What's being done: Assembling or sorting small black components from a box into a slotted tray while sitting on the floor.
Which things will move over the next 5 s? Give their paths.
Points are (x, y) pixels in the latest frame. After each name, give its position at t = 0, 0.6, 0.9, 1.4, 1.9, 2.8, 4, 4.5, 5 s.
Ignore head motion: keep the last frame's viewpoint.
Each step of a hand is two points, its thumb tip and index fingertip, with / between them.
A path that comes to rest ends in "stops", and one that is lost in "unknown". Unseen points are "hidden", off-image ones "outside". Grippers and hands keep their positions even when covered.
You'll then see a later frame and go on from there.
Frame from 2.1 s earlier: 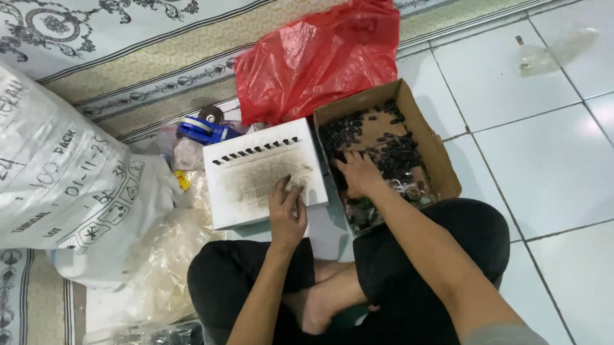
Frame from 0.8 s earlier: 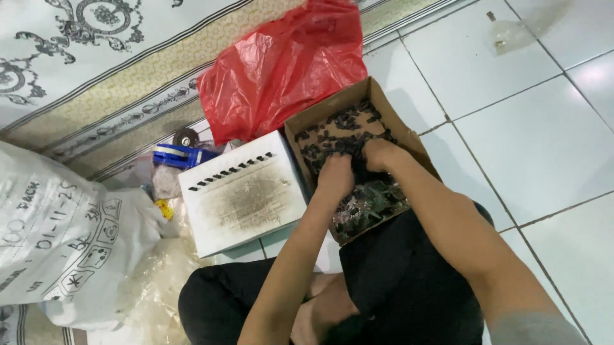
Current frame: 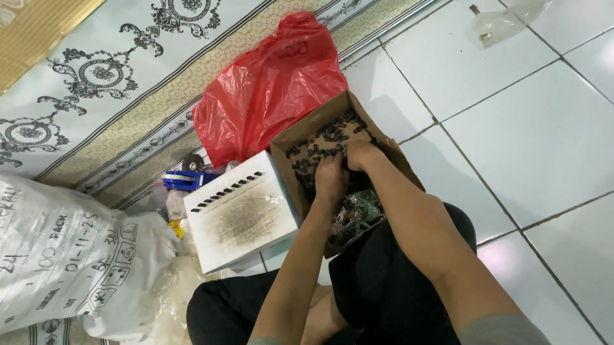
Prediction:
small black plastic component: hidden hidden hidden hidden (259, 222) (242, 227) (267, 181) stops
left hand: (342, 172)/(341, 157) (340, 164)/(341, 159) (340, 169)/(342, 167) (334, 175)/(336, 178) (245, 235)/(248, 225) (225, 241)/(224, 232) (249, 220)/(244, 200) (253, 221)/(249, 201) (251, 223)/(250, 207)
right hand: (353, 162)/(355, 164) (339, 162)/(349, 163) (350, 162)/(357, 165) (360, 165)/(357, 164) (279, 210)/(280, 204) (229, 236)/(229, 240) (258, 188)/(257, 185) (259, 190)/(256, 184) (275, 180)/(274, 171)

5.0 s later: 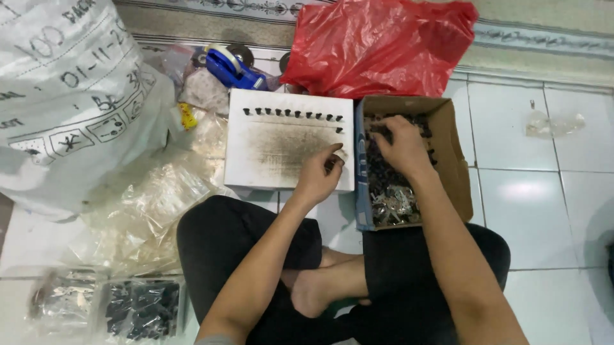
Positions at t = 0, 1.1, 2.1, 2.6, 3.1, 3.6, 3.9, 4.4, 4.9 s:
small black plastic component: hidden hidden hidden hidden (404, 130) (414, 161) (389, 177) (362, 186) (342, 146)
left hand: (340, 162)/(342, 145) (392, 143)/(392, 147) (397, 134)/(391, 131) (401, 140)/(394, 137) (415, 137)/(414, 131) (426, 176)/(424, 164) (399, 187)/(400, 179) (367, 194)/(370, 187) (337, 165)/(337, 144)
right hand: (375, 134)/(377, 125) (420, 145)/(413, 146) (404, 131)/(405, 129) (409, 133)/(405, 135) (434, 128)/(430, 125) (438, 167)/(434, 166) (413, 188)/(410, 186) (375, 194)/(374, 192) (353, 147)/(351, 143)

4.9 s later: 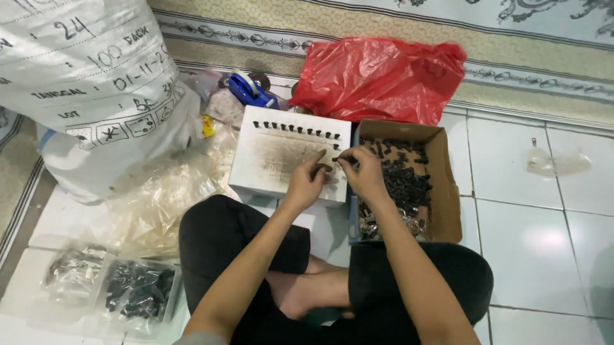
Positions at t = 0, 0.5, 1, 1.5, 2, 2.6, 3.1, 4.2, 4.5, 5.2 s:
small black plastic component: (335, 159) (327, 146) stops
small black plastic component: hidden hidden hidden hidden hidden hidden (400, 132) (385, 148) (376, 149) (386, 165)
left hand: (324, 171)/(326, 153) (328, 168)/(325, 147) (326, 166)/(325, 147) (347, 166)/(353, 154) (391, 142)/(390, 148) (387, 145)/(386, 144) (398, 134)/(398, 128) (385, 150)/(382, 145) (376, 150)/(372, 149) (377, 164)/(385, 163)
right hand: (341, 157)/(339, 154) (332, 149)/(333, 145) (331, 150)/(332, 144) (402, 157)/(403, 151) (396, 155)/(396, 148) (400, 152)/(394, 151) (383, 157)/(386, 160) (378, 148)/(377, 150) (387, 144)/(387, 143) (403, 168)/(405, 159)

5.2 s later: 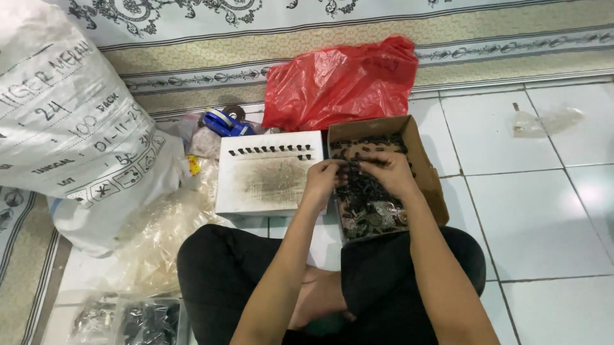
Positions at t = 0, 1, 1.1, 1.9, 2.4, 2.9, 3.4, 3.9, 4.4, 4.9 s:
small black plastic component: (345, 165) (366, 166) (368, 165) (362, 158) (355, 151) (347, 144) (327, 162) (317, 198) stops
left hand: (336, 165)/(346, 163) (370, 163)/(366, 163) (371, 162)/(367, 162) (362, 156)/(362, 153) (355, 148)/(352, 147) (347, 140)/(346, 136) (322, 164)/(325, 159) (305, 202)/(307, 196) stops
right hand: (360, 164)/(361, 155) (375, 166)/(376, 160) (374, 164)/(374, 161) (368, 157)/(367, 157) (361, 154)/(356, 147) (355, 147)/(357, 150) (359, 149)/(353, 149) (314, 200)/(310, 204) (310, 206)/(307, 209) (307, 203)/(303, 204)

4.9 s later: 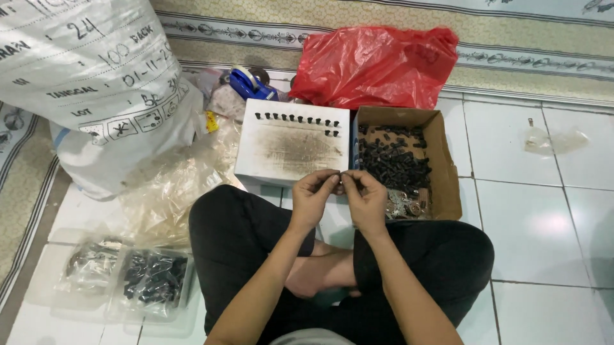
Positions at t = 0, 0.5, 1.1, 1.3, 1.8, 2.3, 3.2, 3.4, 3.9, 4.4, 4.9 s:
small black plastic component: (341, 176) (323, 149) (318, 134) (319, 136) stops
small black plastic component: hidden hidden hidden hidden hidden hidden hidden hidden (373, 142) (335, 208) (325, 220)
left hand: (337, 177)/(338, 171) (314, 150)/(315, 141) (312, 151)/(311, 131) (312, 151)/(311, 134) (311, 152)/(309, 135) (356, 157)/(360, 149) (377, 146)/(376, 150) (384, 140)/(383, 145) (380, 142)/(382, 135) (335, 212)/(335, 202) (318, 224)/(319, 217)
right hand: (344, 175)/(340, 176) (326, 147)/(326, 144) (320, 133)/(322, 132) (320, 134)/(322, 134) (322, 136)/(324, 127) (408, 169)/(410, 165) (395, 146)/(393, 153) (395, 143)/(391, 147) (405, 130)/(402, 128) (350, 206)/(349, 205) (325, 221)/(324, 222)

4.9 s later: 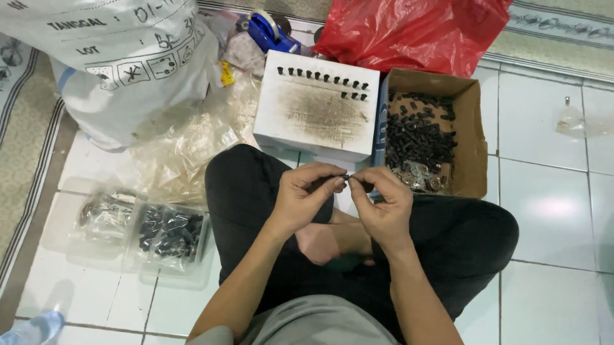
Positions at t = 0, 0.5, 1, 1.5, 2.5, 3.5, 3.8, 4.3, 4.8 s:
small black plastic component: (346, 177) (341, 159) (342, 91) (334, 90) stops
left hand: (343, 180)/(346, 172) (334, 158)/(337, 150) (319, 108)/(316, 90) (330, 106)/(325, 84) (371, 116)/(376, 108) (419, 111)/(418, 109) (423, 112)/(418, 112) (414, 112)/(421, 118) (427, 118)/(428, 121)
right hand: (351, 177)/(351, 178) (335, 170)/(342, 154) (339, 89)/(340, 85) (335, 90)/(335, 87) (431, 114)/(437, 110) (433, 111)/(434, 112) (430, 116)/(427, 116) (433, 122)/(424, 126) (427, 133)/(430, 140)

